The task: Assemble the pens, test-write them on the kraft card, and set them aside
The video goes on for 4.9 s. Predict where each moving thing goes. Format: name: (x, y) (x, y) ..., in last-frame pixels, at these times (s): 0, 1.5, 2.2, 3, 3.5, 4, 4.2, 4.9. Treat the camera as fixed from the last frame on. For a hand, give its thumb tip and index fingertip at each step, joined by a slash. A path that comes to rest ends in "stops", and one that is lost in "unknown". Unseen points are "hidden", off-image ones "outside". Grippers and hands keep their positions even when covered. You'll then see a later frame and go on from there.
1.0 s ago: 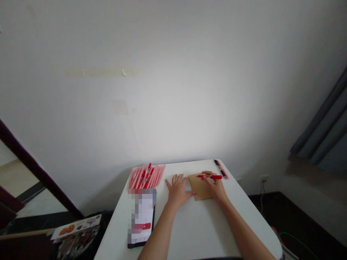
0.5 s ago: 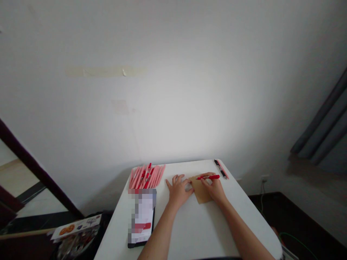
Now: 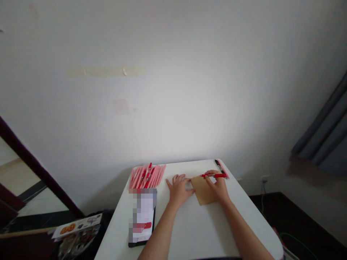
red pen: (214, 176) (205, 176) (206, 176) (208, 175) (211, 175) (213, 175) (215, 175) (215, 179)
right hand: (206, 176)/(206, 175) (200, 179)/(198, 180) (201, 178)/(199, 179) (202, 178)/(201, 178) (203, 176)/(202, 176) (207, 173)/(206, 173) (211, 172)/(207, 174) (226, 169)/(217, 179)

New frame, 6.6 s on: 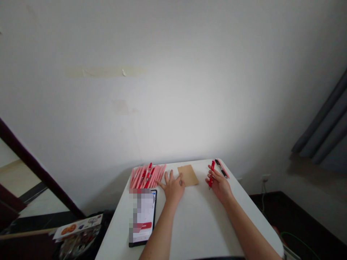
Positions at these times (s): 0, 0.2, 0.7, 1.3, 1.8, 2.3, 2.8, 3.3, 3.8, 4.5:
red pen: (211, 175) (211, 174) (199, 181) (196, 182) (194, 179) (196, 177) (204, 170) (213, 168) (219, 169) (219, 169)
left hand: (182, 182)/(182, 174) (182, 182)/(182, 174) (186, 179)/(188, 173) (183, 179)/(186, 177) (180, 177)/(182, 175) (184, 175)/(185, 171) (194, 165)/(195, 162) (206, 163)/(206, 159) (214, 162)/(213, 158) (216, 164)/(214, 159)
right hand: (211, 172)/(210, 167) (210, 171)/(209, 167) (199, 181)/(195, 179) (199, 183)/(197, 182) (203, 184)/(200, 183) (205, 179)/(202, 178) (212, 175)/(210, 174) (222, 172)/(219, 171) (227, 172)/(225, 172) (226, 174)/(225, 174)

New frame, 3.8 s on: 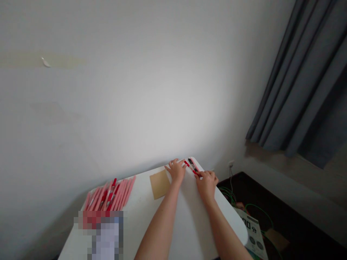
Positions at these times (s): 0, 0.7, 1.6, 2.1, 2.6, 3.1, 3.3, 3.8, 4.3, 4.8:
left hand: (185, 165)/(184, 161) (188, 166)/(186, 161) (188, 167)/(187, 163) (188, 167)/(187, 163) (183, 166)/(182, 162) (163, 177)/(163, 173) (155, 186)/(155, 180) (149, 196)/(151, 192) (149, 196)/(150, 193) (131, 200)/(129, 192)
right hand: (198, 174)/(196, 174) (198, 176)/(196, 176) (199, 173)/(197, 174) (199, 174)/(197, 174) (203, 174)/(200, 171) (187, 181)/(184, 178) (178, 188)/(174, 184) (172, 193)/(168, 191) stops

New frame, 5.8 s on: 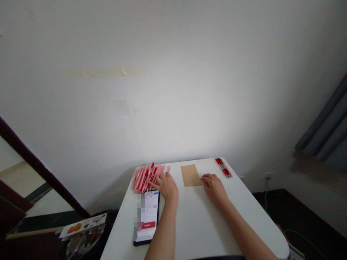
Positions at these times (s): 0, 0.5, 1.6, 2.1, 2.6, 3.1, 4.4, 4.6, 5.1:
pink pen barrel: (167, 170) (182, 169) (198, 178) stops
left hand: (167, 177)/(167, 176) (177, 176)/(181, 170) (192, 180)/(195, 175) (186, 181)/(187, 178) stops

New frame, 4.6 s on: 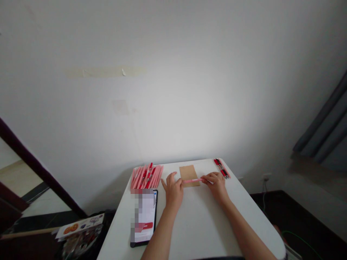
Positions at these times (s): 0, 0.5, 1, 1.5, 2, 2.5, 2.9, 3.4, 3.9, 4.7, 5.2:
pink pen barrel: (196, 181) (196, 180) (196, 180) (196, 181) (197, 180) (196, 180) (196, 180) (197, 180) (197, 180) (199, 178) (203, 177)

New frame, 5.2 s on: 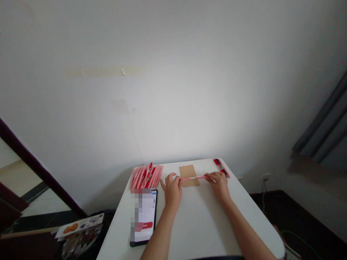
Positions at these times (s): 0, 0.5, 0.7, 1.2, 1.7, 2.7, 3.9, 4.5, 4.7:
white pen refill with pink grip: (187, 179) (188, 178) (189, 176) (187, 174) (183, 174) (176, 177) (174, 171) stops
left hand: (180, 181)/(182, 181) (179, 180)/(180, 180) (178, 180)/(180, 180) (177, 180)/(179, 180) (179, 180)/(179, 181) (176, 185)/(173, 182) (186, 186)/(187, 184) (185, 186)/(185, 181) (185, 186)/(186, 181)

